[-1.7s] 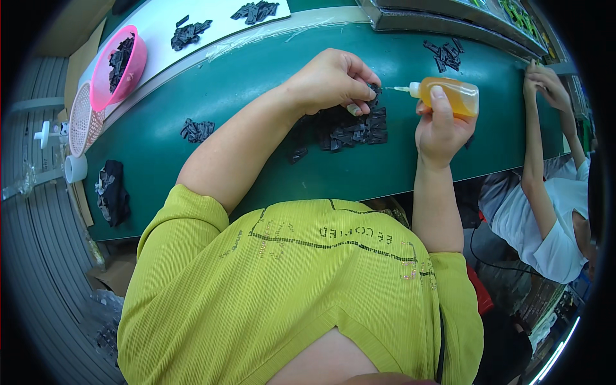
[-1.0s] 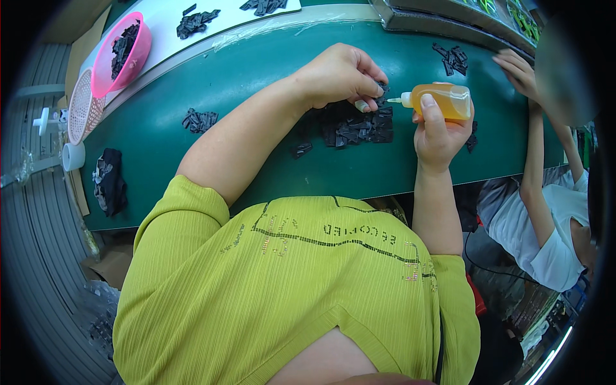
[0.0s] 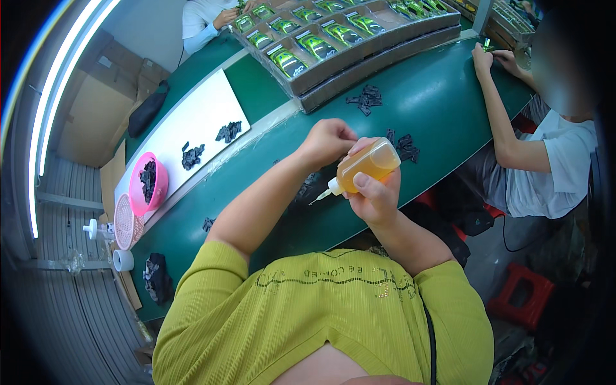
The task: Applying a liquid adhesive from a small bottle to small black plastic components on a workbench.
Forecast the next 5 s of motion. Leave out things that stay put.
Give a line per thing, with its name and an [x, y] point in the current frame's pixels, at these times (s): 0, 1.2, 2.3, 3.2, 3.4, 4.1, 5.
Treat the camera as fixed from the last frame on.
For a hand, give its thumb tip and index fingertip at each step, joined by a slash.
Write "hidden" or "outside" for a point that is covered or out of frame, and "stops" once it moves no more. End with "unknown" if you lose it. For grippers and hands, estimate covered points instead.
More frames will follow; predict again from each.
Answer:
squeeze bottle of amber glue: [366, 166] [369, 109] [331, 117] [334, 116] [334, 116] [326, 125] [332, 119]
small black plastic piece: hidden [277, 159] [305, 150] [305, 152] [304, 152] [304, 152] [299, 148]
left hand: [354, 145]/[352, 137] [272, 155]/[268, 153] [302, 152]/[305, 145] [302, 153]/[305, 146] [303, 153]/[305, 147] [301, 151]/[302, 147] [297, 146]/[297, 140]
right hand: [360, 176]/[361, 148] [376, 106]/[363, 93] [322, 118]/[327, 110] unknown

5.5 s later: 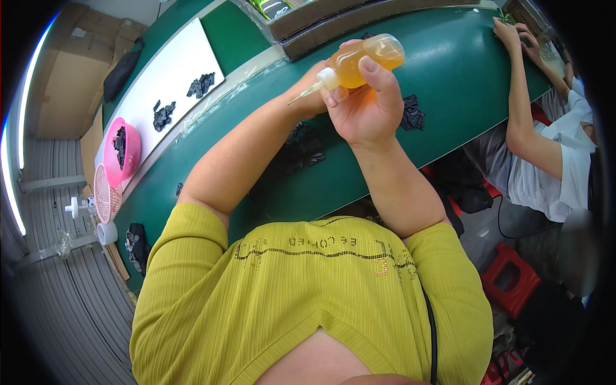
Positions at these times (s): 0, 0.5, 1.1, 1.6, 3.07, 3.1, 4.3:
squeeze bottle of amber glue: [363, 63] [359, 53] [346, 62] [350, 60] [346, 59] [346, 58] [340, 60]
left hand: [354, 87]/[354, 78] [259, 88]/[256, 88] [287, 115]/[278, 108] [276, 92]/[271, 96] [280, 90]/[279, 93] [280, 91]/[280, 94] [282, 96]/[284, 88]
right hand: [376, 64]/[352, 43] [375, 50]/[350, 40] [351, 56]/[337, 51] [353, 52]/[340, 48] [351, 50]/[338, 47] [351, 51]/[337, 47] [344, 55]/[331, 51]

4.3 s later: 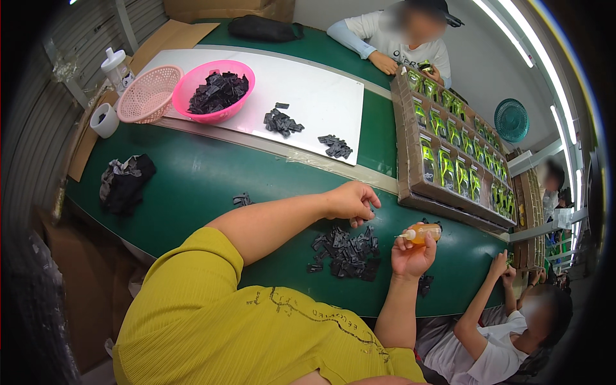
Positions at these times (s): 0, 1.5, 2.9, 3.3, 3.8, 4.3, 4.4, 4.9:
squeeze bottle of amber glue: [424, 233] [415, 230] [410, 227] [410, 226] [408, 229] [404, 228] [403, 227] [436, 235]
small black plastic piece: [372, 207] [372, 216] [370, 217] [371, 218] [369, 218] [368, 219] [367, 219] [360, 211]
left hand: [373, 217]/[375, 211] [370, 218]/[374, 212] [369, 219]/[372, 212] [370, 219]/[373, 212] [370, 218]/[372, 211] [369, 219]/[371, 212] [369, 219]/[370, 212] [362, 207]/[365, 200]
right hand: [429, 234]/[423, 223] [420, 228]/[414, 220] [401, 222]/[415, 217] [402, 221]/[413, 215] [404, 227]/[410, 219] [394, 226]/[407, 219] [393, 225]/[406, 218] [440, 235]/[439, 230]

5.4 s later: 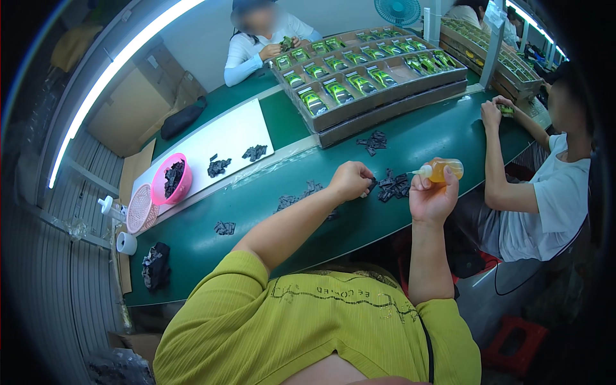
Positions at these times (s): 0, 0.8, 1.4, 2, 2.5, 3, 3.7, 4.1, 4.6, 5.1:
squeeze bottle of amber glue: [442, 170] [435, 193] [425, 194] [413, 193] [391, 205] [389, 205] [385, 212] [384, 212] [442, 206] [424, 208]
small black plastic piece: hidden hidden hidden [351, 207] [354, 220] [353, 220] [353, 221] [353, 221] hidden hidden
left hand: [370, 183]/[370, 179] [314, 229]/[302, 187] [334, 207]/[331, 184] [348, 209]/[343, 202] [352, 221]/[354, 216] [352, 221]/[355, 217] [352, 219]/[354, 216] [352, 218]/[354, 215] [376, 213]/[378, 202] [341, 192]/[338, 185]
right hand: [449, 169]/[441, 162] [442, 190]/[436, 183] [431, 191]/[427, 187] [417, 190]/[412, 186] [383, 205]/[389, 196] [379, 205]/[388, 196] [375, 216]/[384, 201] [373, 216]/[382, 201] [445, 208]/[440, 194] [424, 210]/[421, 198]

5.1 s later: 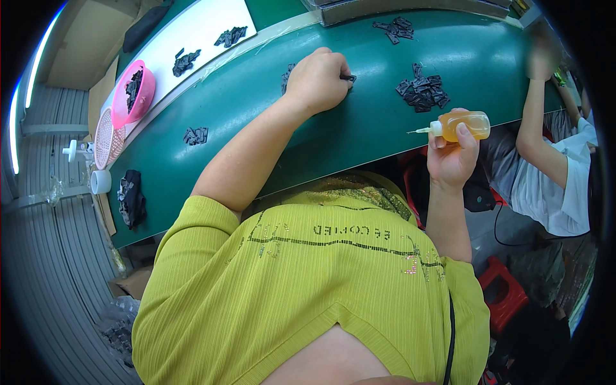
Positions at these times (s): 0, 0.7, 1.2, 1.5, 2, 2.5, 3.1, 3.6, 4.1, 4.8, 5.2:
squeeze bottle of amber glue: [462, 126] [439, 111] [423, 111] [422, 111] [424, 113] [418, 119] [432, 116] [441, 118] stops
small black plastic piece: [348, 78] [365, 119] [363, 121] [364, 123] [364, 123] [362, 123] [364, 125] [372, 126] [372, 126] [371, 126] [367, 123]
left hand: [348, 82]/[343, 72] [361, 120]/[368, 112] [362, 122]/[366, 114] [362, 123]/[364, 114] [363, 124]/[363, 115] [361, 120]/[362, 113] [363, 121]/[363, 112] [370, 131]/[373, 125] unknown
right hand: [462, 128]/[459, 112] [437, 110]/[436, 100] [412, 109]/[419, 98] [411, 109]/[418, 100] [411, 109]/[418, 100] [406, 120]/[413, 103] [427, 116]/[432, 98] [444, 120]/[441, 103] [444, 117]/[440, 99] [438, 118]/[437, 100] [438, 119]/[436, 101]

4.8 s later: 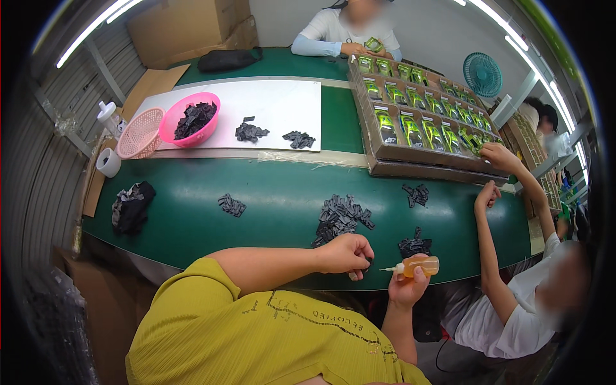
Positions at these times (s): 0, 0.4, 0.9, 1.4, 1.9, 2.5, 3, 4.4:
squeeze bottle of amber glue: [419, 267] [419, 266] [439, 276] [440, 276] [427, 268] [417, 259] stops
small black plastic piece: [369, 262] [366, 259] [398, 241] hidden hidden hidden hidden hidden
left hand: [367, 265]/[369, 259] [366, 260]/[368, 254] [396, 243]/[399, 236] [387, 251]/[396, 225] [366, 239]/[374, 207] [355, 235]/[361, 209] [355, 233]/[361, 217] [370, 259]/[373, 255]
right hand: [418, 268]/[422, 255] [418, 269]/[422, 256] [443, 277]/[442, 265] [443, 278]/[442, 267] [429, 269]/[429, 257] [419, 259]/[418, 249] [413, 261]/[419, 249] [423, 260]/[421, 248]

